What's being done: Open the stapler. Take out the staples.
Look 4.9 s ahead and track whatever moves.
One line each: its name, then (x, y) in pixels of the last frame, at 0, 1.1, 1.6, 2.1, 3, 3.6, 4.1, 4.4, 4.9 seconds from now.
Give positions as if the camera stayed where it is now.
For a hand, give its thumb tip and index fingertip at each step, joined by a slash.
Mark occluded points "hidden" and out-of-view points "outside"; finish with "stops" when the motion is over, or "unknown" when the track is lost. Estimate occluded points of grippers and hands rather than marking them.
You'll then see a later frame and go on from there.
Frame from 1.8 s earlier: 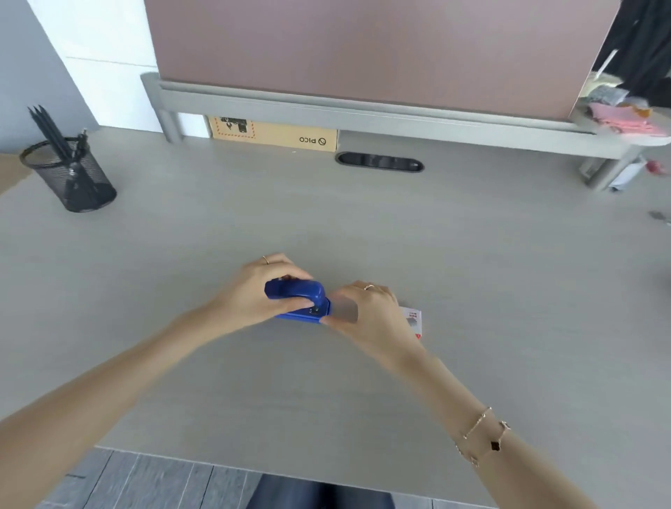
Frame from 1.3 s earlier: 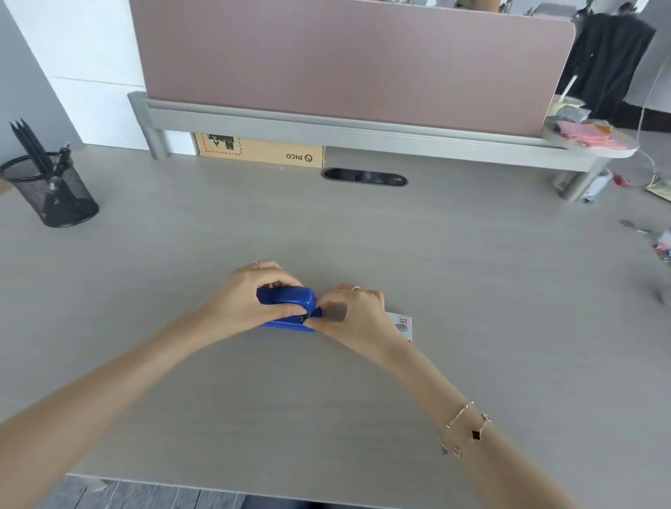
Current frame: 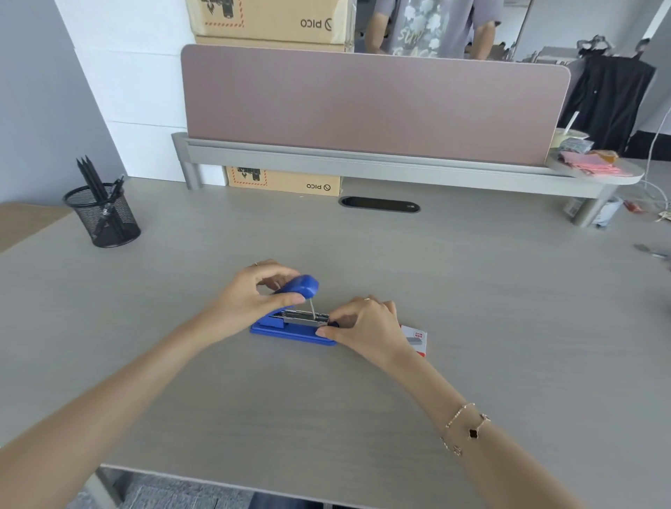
blue stapler: (294, 320) (266, 320) (283, 326) (259, 318) stops
red and white staple box: (414, 340) (414, 340) (414, 340) (399, 337) (406, 345) (409, 345) (413, 345) (418, 346) (420, 350)
left hand: (304, 298)/(310, 282) (207, 324)/(210, 307) (270, 314)/(268, 288) (377, 348)/(383, 319) (390, 352)/(386, 329) (374, 352)/(366, 328) (373, 342)/(366, 325) (374, 342)/(368, 327) (375, 335)/(362, 327)
right hand: (317, 322)/(326, 321) (317, 325)/(327, 327) (319, 327)/(326, 324) (392, 350)/(393, 318) (401, 353)/(405, 326) (414, 357)/(417, 327) (414, 357)/(419, 325) (413, 353)/(417, 312) (396, 357)/(400, 328)

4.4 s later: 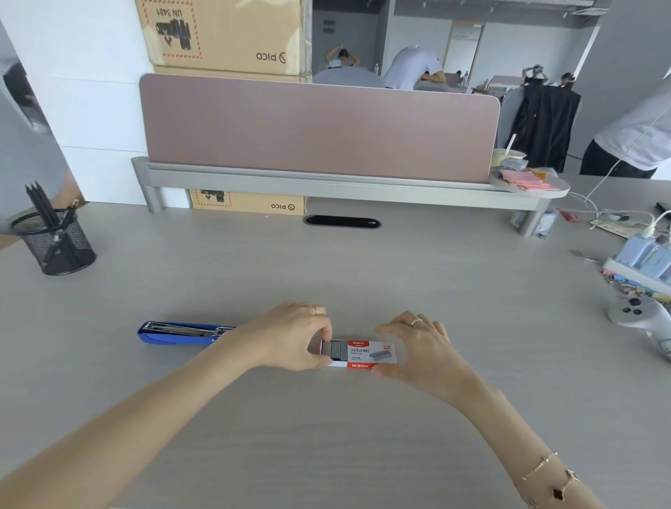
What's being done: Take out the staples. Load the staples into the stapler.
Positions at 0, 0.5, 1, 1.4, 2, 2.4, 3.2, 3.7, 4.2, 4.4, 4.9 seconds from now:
blue stapler: (208, 335) (208, 335) (208, 335) (208, 335) (208, 335) (208, 335) (208, 335) (224, 345) (218, 340) (216, 341) (238, 341)
red and white staple box: (362, 354) (360, 356) (354, 361) (343, 362) stops
silver strip of staples: (330, 348) (330, 349) (339, 335) (340, 334) (305, 321) (277, 329) (277, 334) hidden hidden hidden hidden
left hand: (332, 355)/(326, 341) (333, 347)/(320, 341) (344, 323)/(334, 330) (340, 321)/(329, 330) (298, 318)/(298, 315) (270, 332)/(271, 330) (269, 334)/(278, 333) (198, 351)/(208, 315) (158, 345)/(159, 330) (167, 320)/(174, 301) (265, 327)/(269, 306)
right hand: (369, 362)/(373, 323) (353, 368)/(357, 339) (335, 352)/(346, 338) (342, 341)/(348, 339) (313, 323)/(315, 321) (283, 325)/(283, 320) (281, 335)/(288, 330) (281, 350)/(288, 338) stops

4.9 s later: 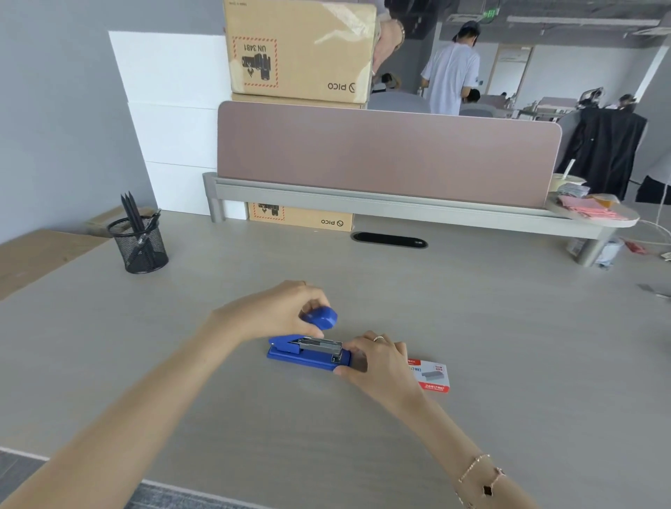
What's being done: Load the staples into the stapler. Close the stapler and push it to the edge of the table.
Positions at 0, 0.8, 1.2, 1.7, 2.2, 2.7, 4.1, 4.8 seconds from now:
blue stapler: (308, 346) (313, 348) (312, 349) (311, 351) (313, 352) (308, 352) (331, 278) (339, 237)
left hand: (323, 336)/(327, 317) (314, 347)/(320, 334) (313, 348)/(319, 336) (312, 350)/(318, 342) (314, 350)/(319, 342) (299, 350)/(308, 335) (317, 289)/(318, 281) (329, 246)/(329, 240)
right hand: (336, 361)/(339, 347) (334, 338)/(336, 324) (333, 337)/(335, 325) (336, 341)/(340, 331) (336, 346)/(340, 338) (337, 356)/(342, 338) (350, 295)/(350, 284) (355, 248)/(357, 247)

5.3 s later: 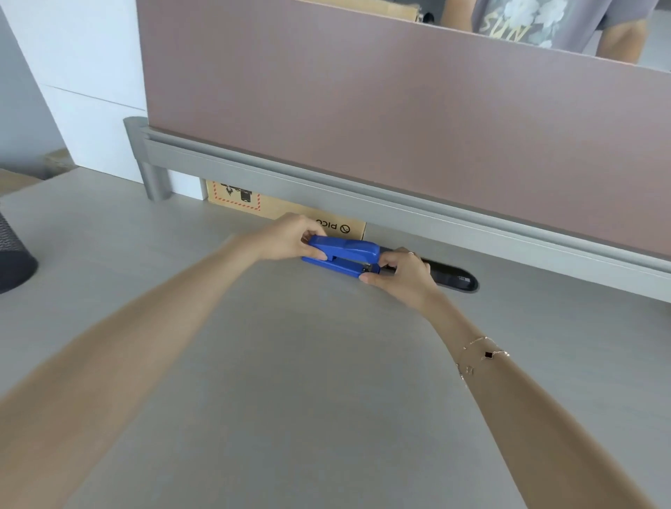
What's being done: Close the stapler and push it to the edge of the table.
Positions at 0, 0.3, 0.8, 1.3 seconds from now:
left hand: (324, 259)/(324, 252) (325, 260)/(321, 254) (322, 259)/(321, 254) (310, 267)/(311, 232)

